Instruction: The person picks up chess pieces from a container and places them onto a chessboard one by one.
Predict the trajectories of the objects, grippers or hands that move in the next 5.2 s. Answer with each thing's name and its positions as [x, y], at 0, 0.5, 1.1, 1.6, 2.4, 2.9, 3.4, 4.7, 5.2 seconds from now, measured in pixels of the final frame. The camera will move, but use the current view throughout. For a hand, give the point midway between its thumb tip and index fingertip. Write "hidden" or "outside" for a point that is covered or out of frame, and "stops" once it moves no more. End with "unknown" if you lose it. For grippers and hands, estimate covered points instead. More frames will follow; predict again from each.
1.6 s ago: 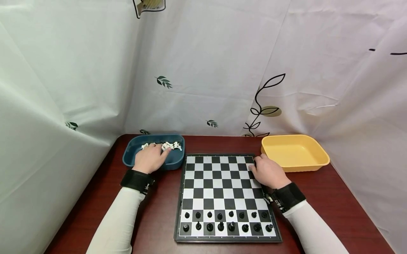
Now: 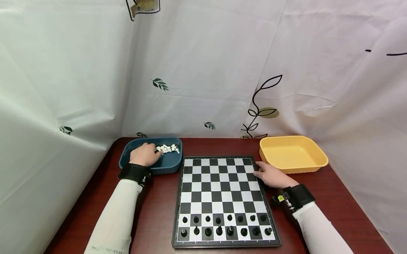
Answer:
tall white chess piece: hidden hidden hidden hidden hidden hidden hidden [159, 147] [167, 144]
left hand: [156, 152] [158, 155] [158, 156] [155, 156] [157, 155] [154, 156] [153, 154] [157, 146] [165, 142]

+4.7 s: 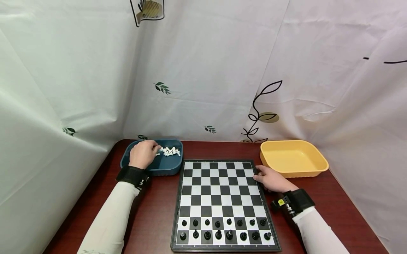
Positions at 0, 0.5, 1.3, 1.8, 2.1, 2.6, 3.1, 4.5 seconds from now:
tall white chess piece: [160, 149] [169, 147] [184, 146] [193, 151] [199, 154] [207, 159] [210, 162] [222, 164]
left hand: [158, 149] [166, 145] [184, 145] [194, 148] [201, 152] [209, 157] [213, 160] [226, 163]

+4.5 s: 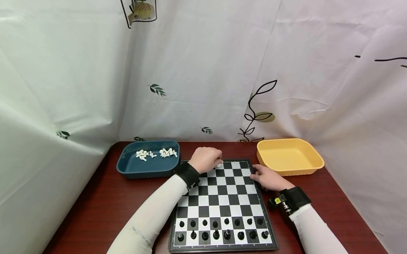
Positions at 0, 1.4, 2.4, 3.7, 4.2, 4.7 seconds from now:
left hand: [223, 163] [220, 162] [162, 140] [142, 136] [147, 141] [152, 152]

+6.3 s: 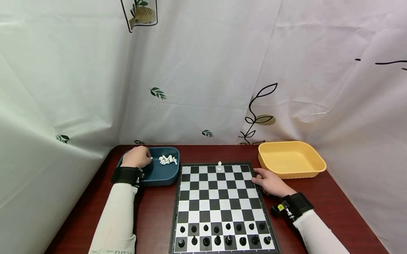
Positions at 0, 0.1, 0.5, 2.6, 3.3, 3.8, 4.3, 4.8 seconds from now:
white chess pawn: [151, 159] [151, 157] [152, 151] [174, 146] [192, 154] [206, 160] [226, 169] [237, 175]
left hand: [149, 160] [149, 159] [151, 152] [175, 144] [194, 154] [209, 161] [229, 170] [239, 177]

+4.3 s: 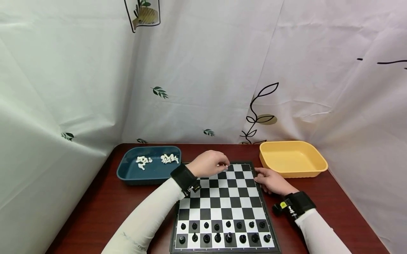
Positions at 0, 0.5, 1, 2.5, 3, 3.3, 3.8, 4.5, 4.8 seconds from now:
white chess pawn: [226, 168] [238, 174] [243, 174] [249, 173] stops
left hand: [229, 169] [240, 176] [246, 176] [252, 174] [249, 172] [244, 165] [222, 154] [189, 144] [179, 143]

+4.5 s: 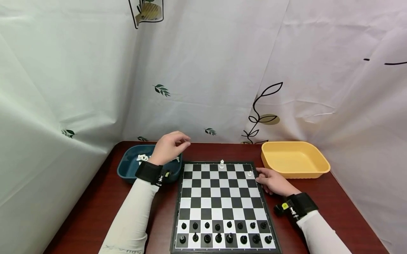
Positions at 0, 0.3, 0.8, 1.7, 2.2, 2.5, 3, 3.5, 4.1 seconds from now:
left hand: [190, 143] [180, 142] [171, 142] [171, 152] [171, 155] [171, 158] [169, 160] [167, 160] [161, 159]

